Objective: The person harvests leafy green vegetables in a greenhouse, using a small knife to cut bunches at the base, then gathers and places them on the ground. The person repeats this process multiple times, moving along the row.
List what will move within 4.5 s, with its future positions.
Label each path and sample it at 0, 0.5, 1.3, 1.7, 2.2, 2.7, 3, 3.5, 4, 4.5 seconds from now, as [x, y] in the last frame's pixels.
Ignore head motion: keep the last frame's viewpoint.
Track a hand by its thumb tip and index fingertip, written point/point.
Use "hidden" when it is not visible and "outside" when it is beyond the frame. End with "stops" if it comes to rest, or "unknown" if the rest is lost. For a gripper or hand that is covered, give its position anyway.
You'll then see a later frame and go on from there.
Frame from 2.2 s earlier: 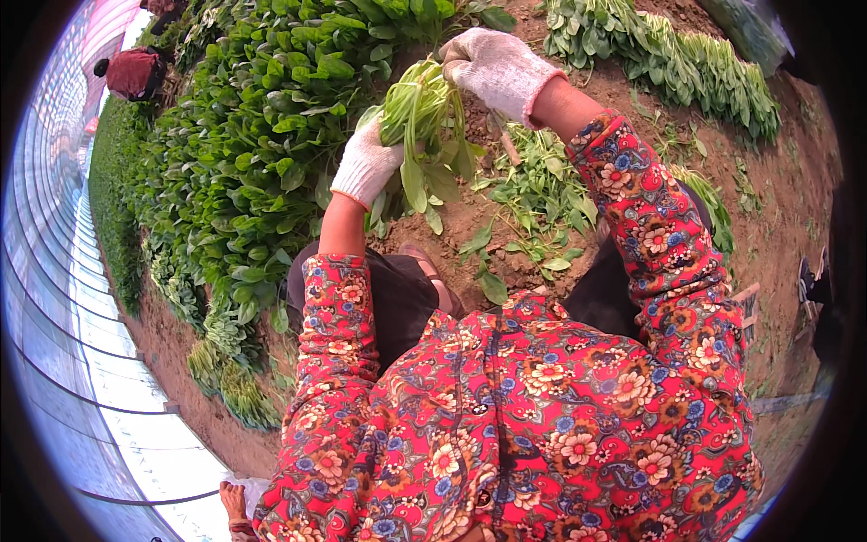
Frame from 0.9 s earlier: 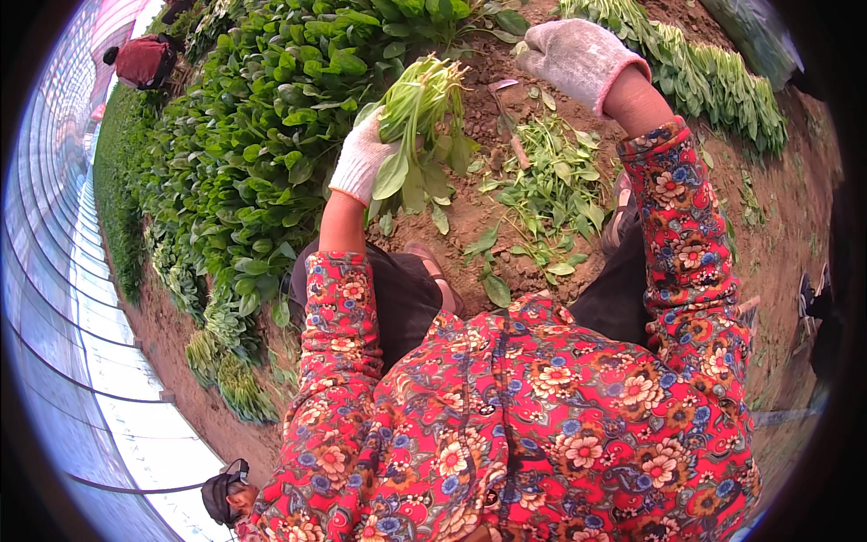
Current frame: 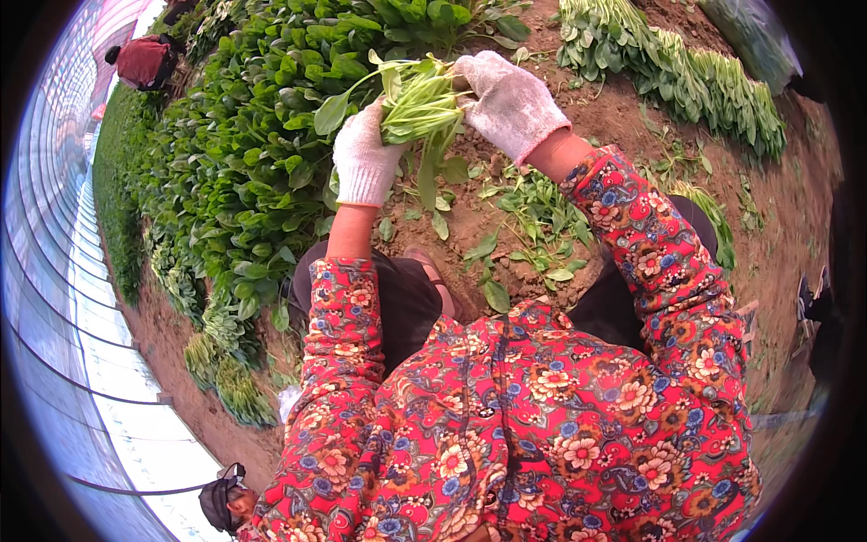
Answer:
large bunch of spinach: [419, 111] [418, 110] [398, 108] [399, 128] [402, 135] [401, 138] [396, 132] [407, 130] [417, 133] [418, 135]
left hand: [405, 137]/[387, 97] [406, 136]/[388, 95] [395, 126]/[378, 100] [401, 143]/[400, 118] [400, 145]/[405, 123] [389, 142]/[396, 125] [382, 130]/[391, 114] [397, 133]/[409, 116] [417, 157]/[420, 117] [422, 158]/[422, 120]
right hand: [462, 98]/[457, 75] [451, 92]/[447, 73] [512, 71]/[521, 57] [501, 58]/[501, 40] [456, 90]/[462, 73] [509, 45]/[484, 53] [491, 136]/[481, 113] [469, 108]/[469, 84] [452, 87]/[464, 47] [458, 79]/[453, 33]

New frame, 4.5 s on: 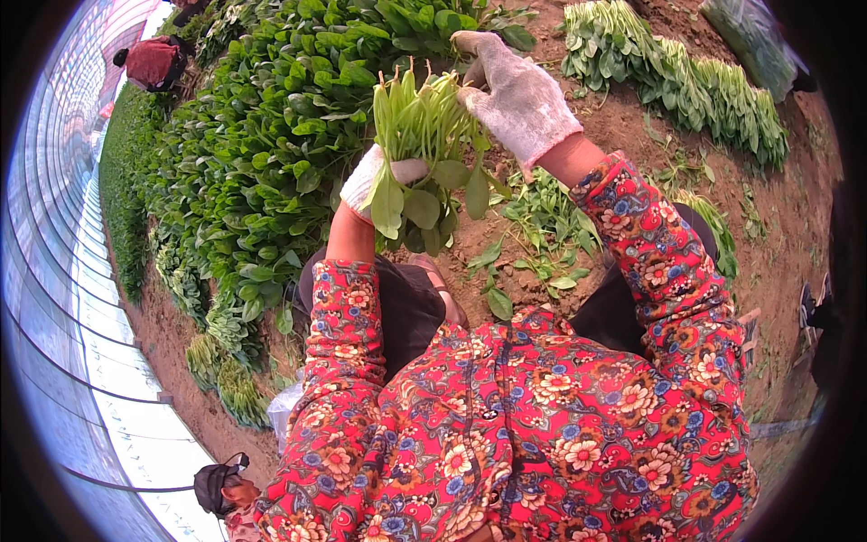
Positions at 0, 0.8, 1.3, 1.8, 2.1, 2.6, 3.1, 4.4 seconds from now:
large bunch of spinach: [425, 144] [383, 141] [384, 147] [387, 148] [392, 149] stops
left hand: [428, 167]/[429, 129] [360, 144]/[381, 128] [350, 138]/[386, 137] [351, 153]/[377, 150] [366, 148]/[397, 145] [369, 136]/[405, 133] [364, 139]/[406, 139] [386, 148]/[400, 151]
right hand: [465, 89]/[461, 44] [523, 60]/[522, 47] [485, 94]/[488, 71] [472, 96]/[469, 82] [503, 63]/[507, 51] [459, 104]/[469, 89] [506, 64]/[507, 50] [529, 63]/[525, 31]

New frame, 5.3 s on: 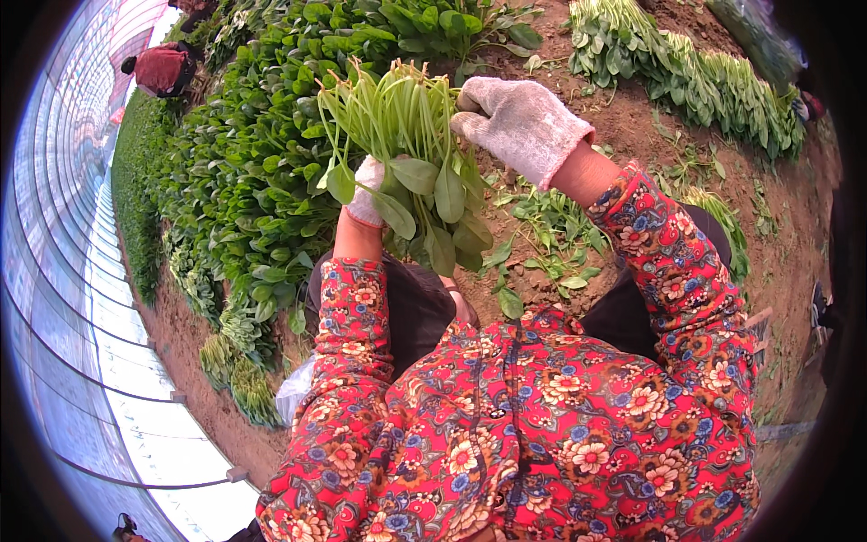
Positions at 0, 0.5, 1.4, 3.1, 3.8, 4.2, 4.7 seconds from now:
large bunch of spinach: [409, 152] [423, 157] [431, 161] [403, 148] [398, 118] [403, 136] [427, 144]
left hand: [378, 140]/[402, 123] [407, 141]/[421, 121] [413, 138]/[430, 121] [384, 133]/[405, 115] [387, 133]/[364, 107] [415, 131]/[423, 117] [426, 147]/[456, 132]
right hand: [457, 123]/[471, 107] [469, 109]/[468, 79] [480, 99]/[473, 95] [468, 108]/[475, 79] [486, 162]/[481, 112] [482, 106]/[499, 28] [475, 99]/[471, 66]

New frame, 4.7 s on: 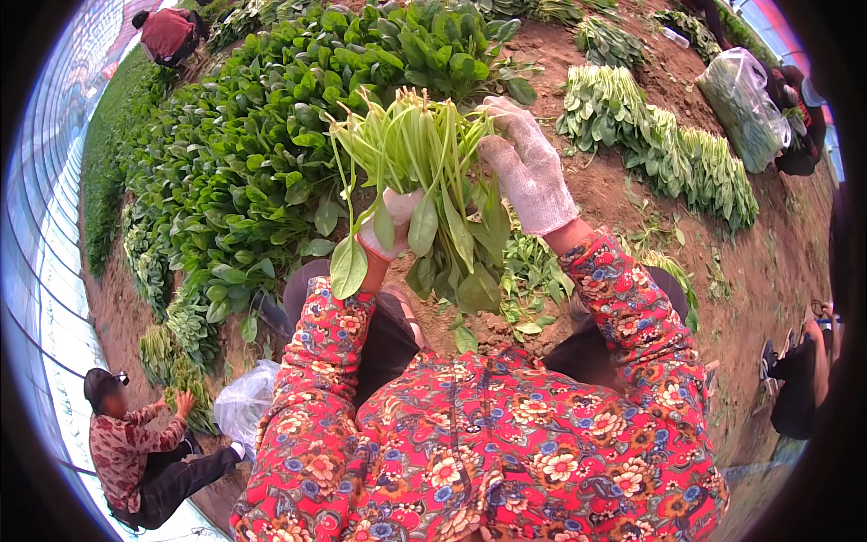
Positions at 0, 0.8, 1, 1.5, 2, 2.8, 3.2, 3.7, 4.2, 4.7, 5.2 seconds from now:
large bunch of spinach: [427, 176] [458, 203] [459, 214] [464, 230] [480, 198] [469, 208] [468, 208] [465, 214] [438, 203] [446, 204] [654, 159]
left hand: [423, 179]/[451, 171] [480, 216]/[487, 199] [486, 231]/[491, 215] [487, 244]/[496, 217] [457, 225]/[469, 205] [443, 150]/[451, 128] [448, 154]/[456, 132] [477, 172]/[446, 129] [432, 148]/[405, 119] [392, 125]/[412, 117] [388, 122]/[416, 119]
right hand: [483, 146]/[485, 115] [467, 159]/[490, 108] [469, 161]/[476, 128] [469, 173]/[472, 153] [500, 141]/[503, 120] [458, 160]/[470, 138] [459, 154]/[477, 122] [460, 132]/[460, 112] [419, 200]/[443, 133] [413, 183]/[443, 139] [647, 104]/[684, 76]

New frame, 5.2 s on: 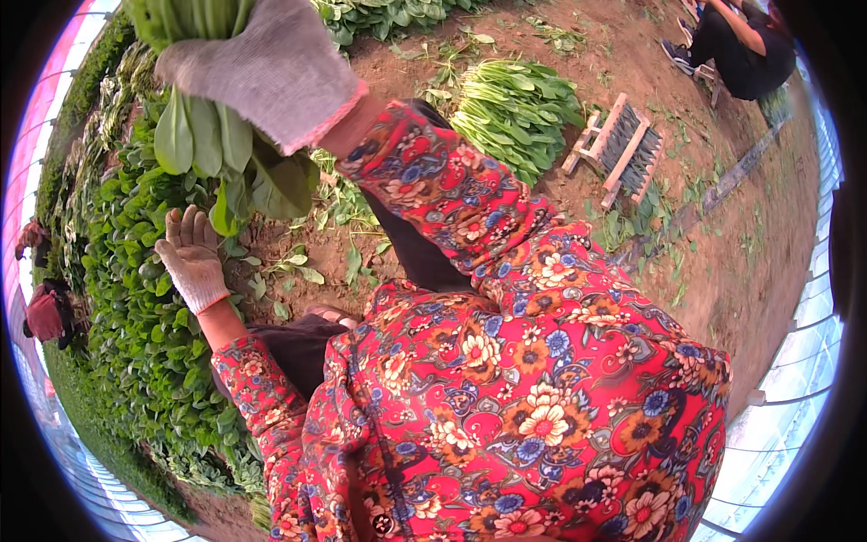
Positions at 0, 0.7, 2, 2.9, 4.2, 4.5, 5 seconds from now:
large bunch of spinach: [217, 88] [517, 127] [527, 119] [563, 84] stops
left hand: [156, 243]/[174, 213] [188, 230]/[209, 210] [226, 202]/[249, 189] [300, 254]/[291, 221] [208, 275]/[198, 263] [210, 282]/[199, 269] [203, 331]/[186, 318]
right hand: [170, 70]/outside [514, 135]/[518, 106] [501, 121]/[501, 116] [527, 170]/[530, 148] [494, 50]/[507, 36] [500, 45]/[513, 30] [525, 47]/[535, 32]

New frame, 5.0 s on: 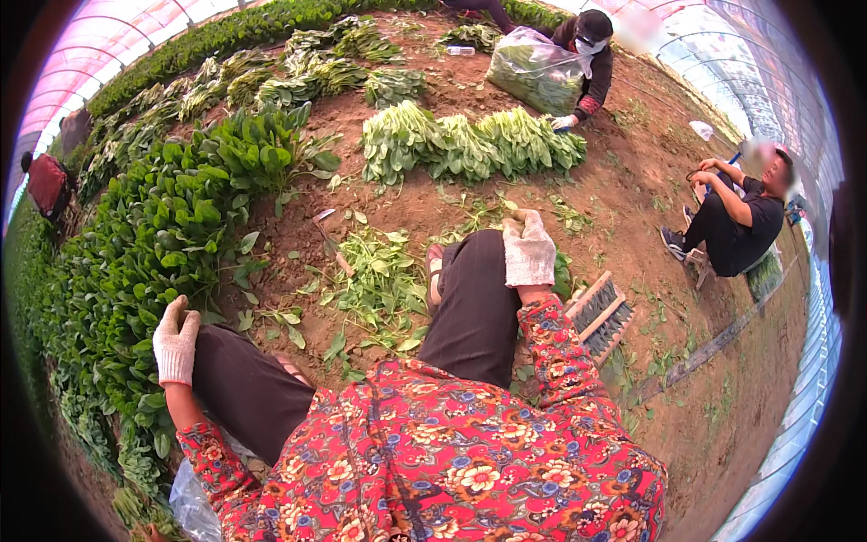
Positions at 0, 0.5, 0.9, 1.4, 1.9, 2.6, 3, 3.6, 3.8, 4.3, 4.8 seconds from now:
small wooden-handled sickle knife: [331, 245] [331, 245] [331, 245] [331, 245] [332, 249] [264, 244] [255, 259] [255, 253] [246, 257] [243, 265] [290, 258]
small bunch of spinach: hidden hidden hidden hidden hidden [190, 269] [187, 282] [189, 292] [190, 293] [189, 292] [199, 284]
left hand: [192, 314]/[183, 296] [198, 325]/[184, 308] [307, 386]/[300, 354] [298, 391]/[288, 359] [267, 242]/[261, 236] [218, 269]/[216, 257] [213, 280]/[212, 264] [209, 284]/[207, 274] [211, 281]/[209, 276] [213, 287]/[212, 275] [216, 279]/[214, 261]
right hand: [506, 222]/[517, 212] [428, 239]/[432, 221] [369, 273]/[366, 263] [359, 273]/[365, 264] [358, 271]/[368, 261] [277, 272]/[283, 266] [262, 282]/[268, 277] [270, 282]/[277, 278] [261, 286]/[263, 285] [259, 289]/[265, 287] [313, 302]/[317, 297]

